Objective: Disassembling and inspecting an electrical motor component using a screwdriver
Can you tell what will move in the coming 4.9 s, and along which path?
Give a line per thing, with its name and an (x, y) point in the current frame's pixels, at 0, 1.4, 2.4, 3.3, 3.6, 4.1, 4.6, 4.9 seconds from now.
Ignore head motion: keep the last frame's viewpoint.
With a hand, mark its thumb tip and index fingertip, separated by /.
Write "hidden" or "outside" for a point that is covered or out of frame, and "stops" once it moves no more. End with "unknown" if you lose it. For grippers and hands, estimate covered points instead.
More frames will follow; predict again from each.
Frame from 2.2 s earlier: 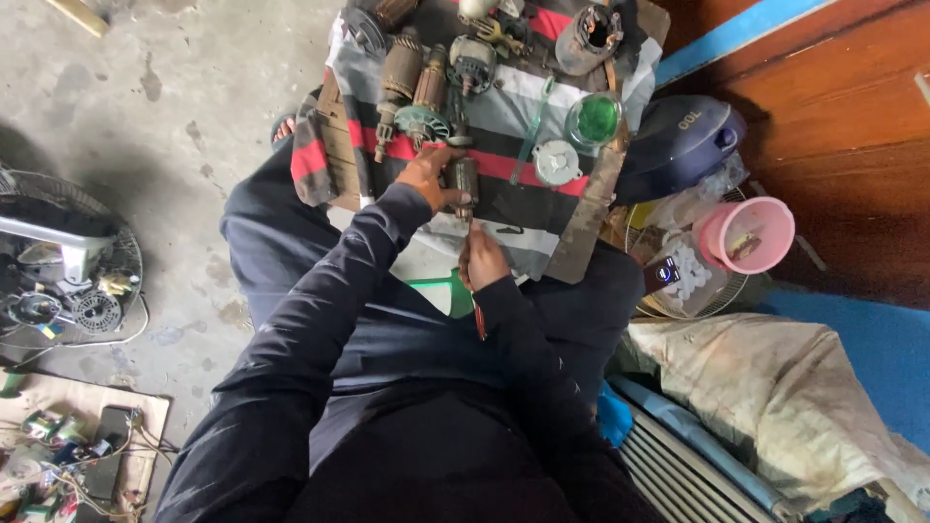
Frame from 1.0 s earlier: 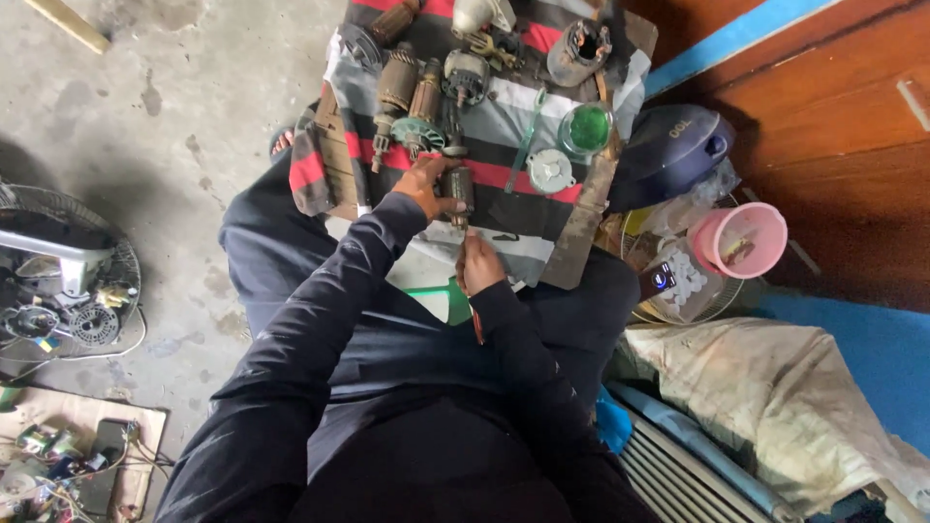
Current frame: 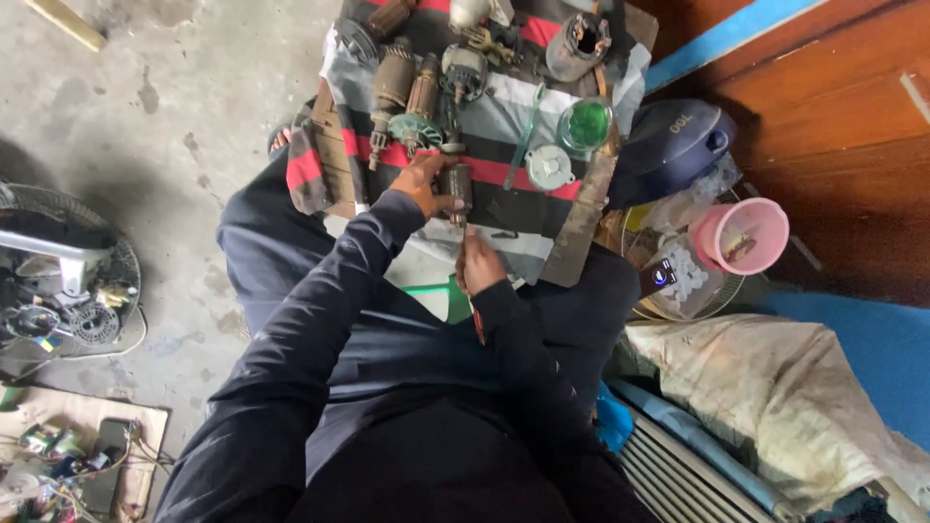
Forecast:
right hand: (471, 232)/(459, 260) (491, 233)/(476, 255) (477, 232)/(464, 256) stops

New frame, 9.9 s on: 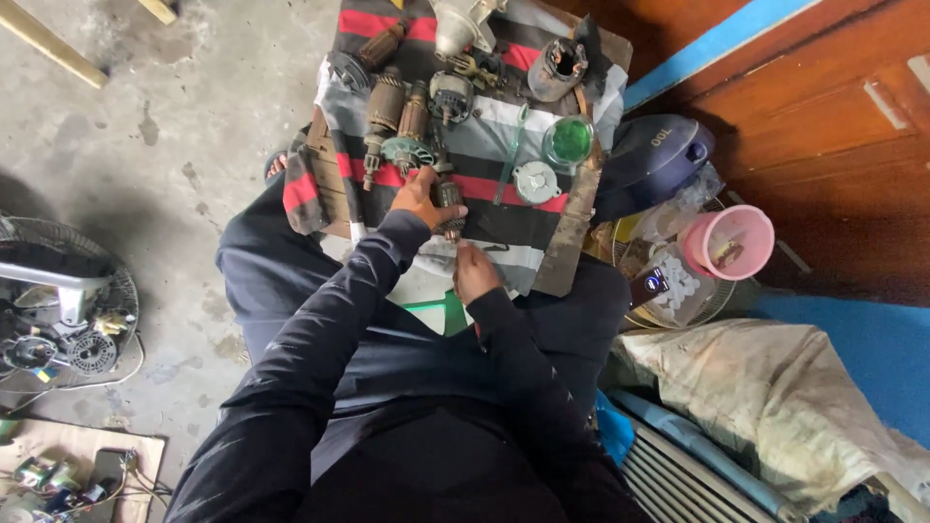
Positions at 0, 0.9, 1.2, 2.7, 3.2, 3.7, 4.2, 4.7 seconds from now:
red-handled blade tool: (468, 296) (467, 297) (468, 297) (472, 263) (470, 261) stops
left hand: (466, 212)/(437, 185) (466, 212)/(437, 183) (466, 211)/(437, 183) (453, 225)/(457, 195) stops
right hand: (465, 245)/(456, 268) (463, 250)/(454, 272) (464, 246)/(455, 271) (463, 260)/(469, 270) stops

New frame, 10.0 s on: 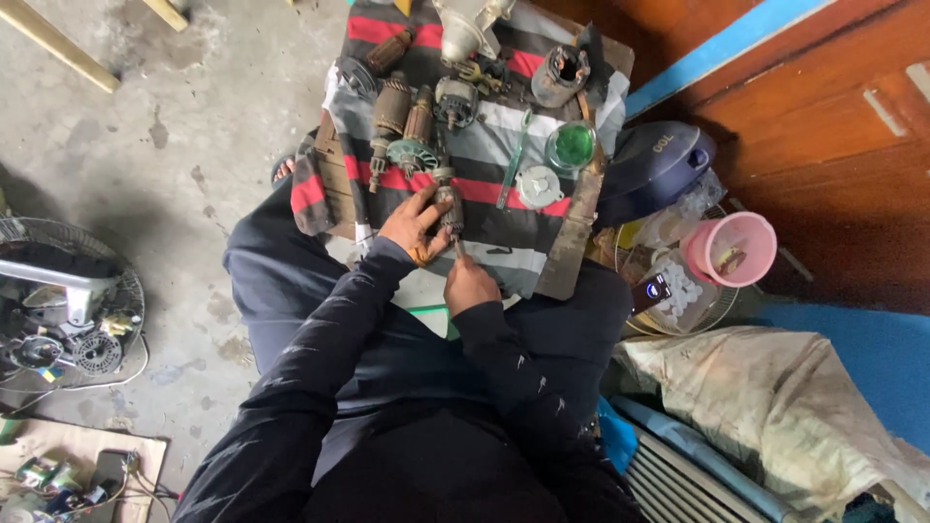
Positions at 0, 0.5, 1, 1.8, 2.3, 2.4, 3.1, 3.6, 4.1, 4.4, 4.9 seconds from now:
dark metal motor armature: (449, 200) (449, 201) (448, 202) (449, 202) (448, 202) (450, 201) (447, 197) (433, 206) (434, 211) (436, 212) (438, 218)
red-handled blade tool: (464, 260) (464, 261) (468, 261) (465, 259) (464, 260) (465, 259) (500, 232) (497, 252) (492, 185) (499, 197) (499, 197)
left hand: (451, 227)/(453, 199) (450, 227)/(453, 200) (451, 228)/(454, 200) (450, 227)/(453, 199) (450, 226)/(453, 199) (450, 227)/(453, 200) (464, 215)/(430, 183) (442, 225)/(420, 222) (452, 242)/(412, 220) stops
right hand: (455, 266)/(461, 271) (456, 269)/(462, 275) (462, 265)/(467, 275) (457, 265)/(463, 271) (456, 262)/(461, 270) (456, 265)/(463, 271) (489, 215)/(503, 214) (508, 202)/(518, 220) (482, 204)/(501, 193) (507, 239)/(515, 229) (519, 185)/(521, 182)

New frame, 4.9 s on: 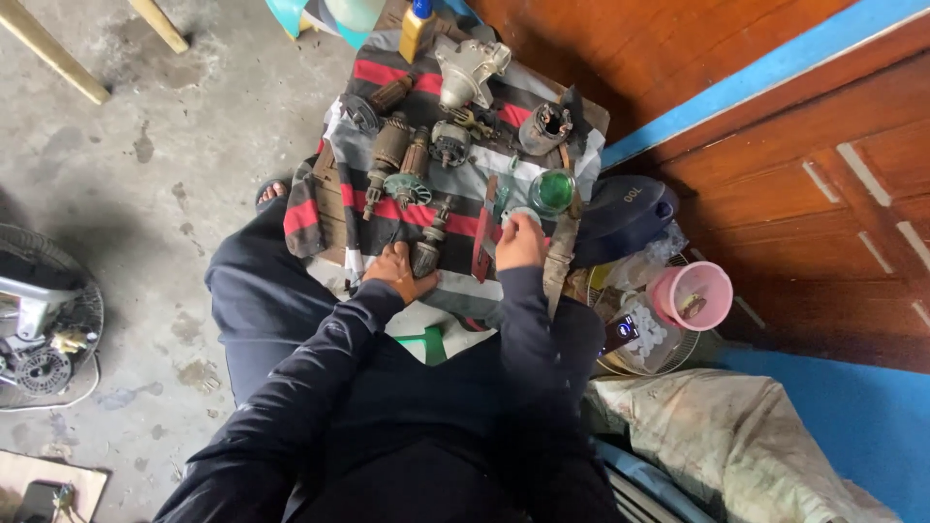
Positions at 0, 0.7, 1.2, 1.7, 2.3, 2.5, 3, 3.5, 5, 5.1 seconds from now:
green toothbrush: (504, 195) (521, 174) (571, 207) (565, 212) (564, 205) (562, 207) (575, 212) (577, 211) (498, 247) (486, 246)
left hand: (442, 278)/(402, 254) (443, 279)/(406, 255) (429, 280)/(415, 247) (463, 93)/(445, 74) (444, 279)/(432, 241) (443, 280)/(423, 244) (436, 276)/(412, 245) stops
right hand: (509, 223)/(510, 221) (516, 190)/(519, 196) (583, 217)/(589, 223) (574, 213)/(575, 221) (575, 214)/(580, 215) (573, 211)/(577, 212) (590, 224)/(592, 235) (590, 226)/(591, 224) (509, 255)/(513, 269) (502, 254)/(506, 270)

